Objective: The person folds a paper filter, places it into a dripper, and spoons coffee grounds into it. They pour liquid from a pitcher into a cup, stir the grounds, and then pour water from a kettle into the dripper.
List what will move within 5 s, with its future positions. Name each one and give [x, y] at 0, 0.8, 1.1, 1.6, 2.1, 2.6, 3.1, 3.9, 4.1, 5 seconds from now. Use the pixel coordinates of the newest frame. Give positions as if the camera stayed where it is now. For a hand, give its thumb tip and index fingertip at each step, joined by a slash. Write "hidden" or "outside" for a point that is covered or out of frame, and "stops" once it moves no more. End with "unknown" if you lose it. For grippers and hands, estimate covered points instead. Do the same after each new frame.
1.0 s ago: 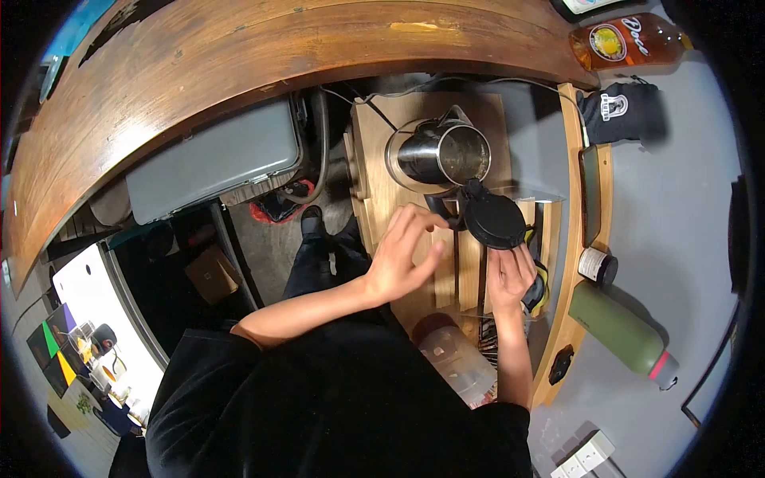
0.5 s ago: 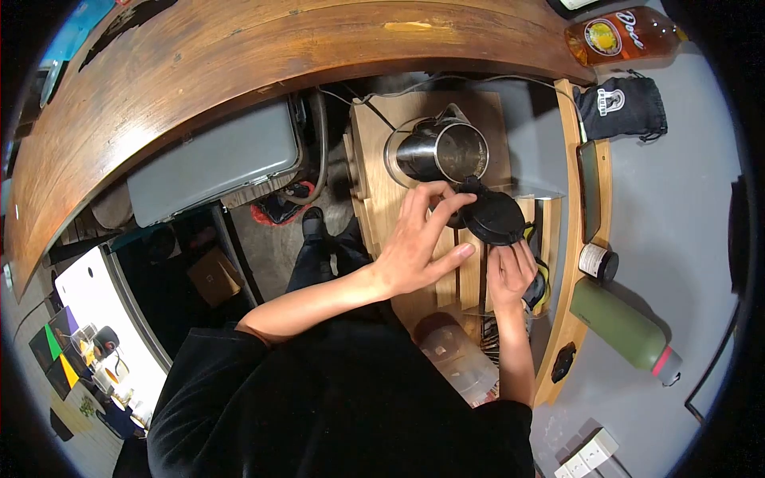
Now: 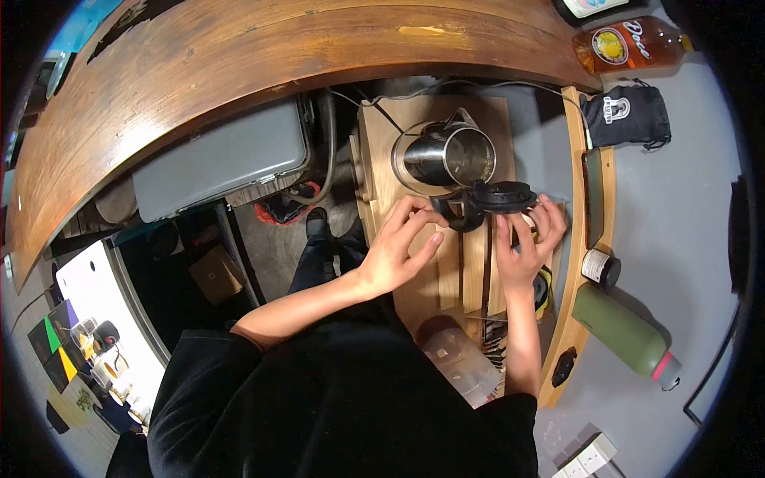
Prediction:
black hinged kettle lid: [503, 197] [485, 158] [474, 154] [470, 153] [501, 191] [499, 228] [499, 228] [499, 228] [498, 230] [471, 155]
left hand: [437, 240]/[442, 223] [427, 193]/[400, 148] [406, 190]/[387, 151] [401, 203]/[386, 168] [429, 229]/[432, 220] [470, 262]/[484, 225] [464, 259]/[471, 233] [452, 255]/[462, 234] [437, 251]/[445, 232] [407, 262]/[410, 244]
right hand: [499, 218]/[508, 211] [467, 175]/[497, 165] [461, 168]/[489, 155] [460, 169]/[485, 153] [490, 229]/[509, 203] [488, 275]/[497, 255] [490, 164]/[470, 153] [541, 269]/[554, 247] [475, 259]/[519, 223] [455, 150]/[502, 138]

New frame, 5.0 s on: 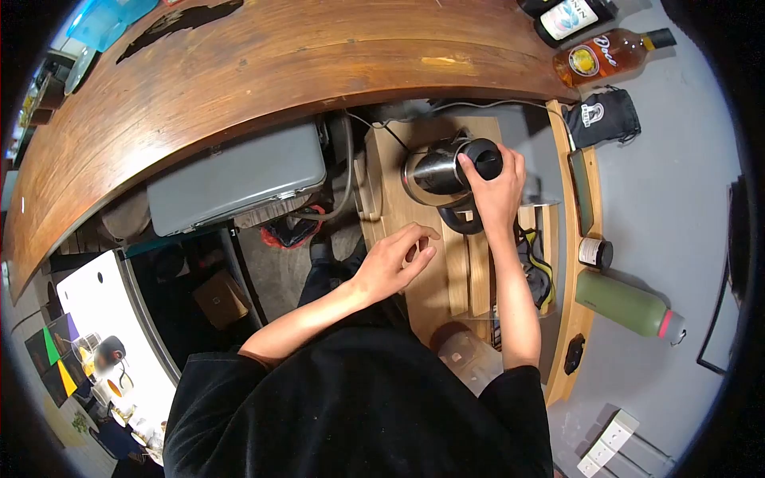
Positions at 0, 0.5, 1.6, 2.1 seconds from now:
left hand: [434, 251]/[435, 236] [403, 259]/[405, 248] [401, 269]/[403, 263] [391, 273]/[393, 266]

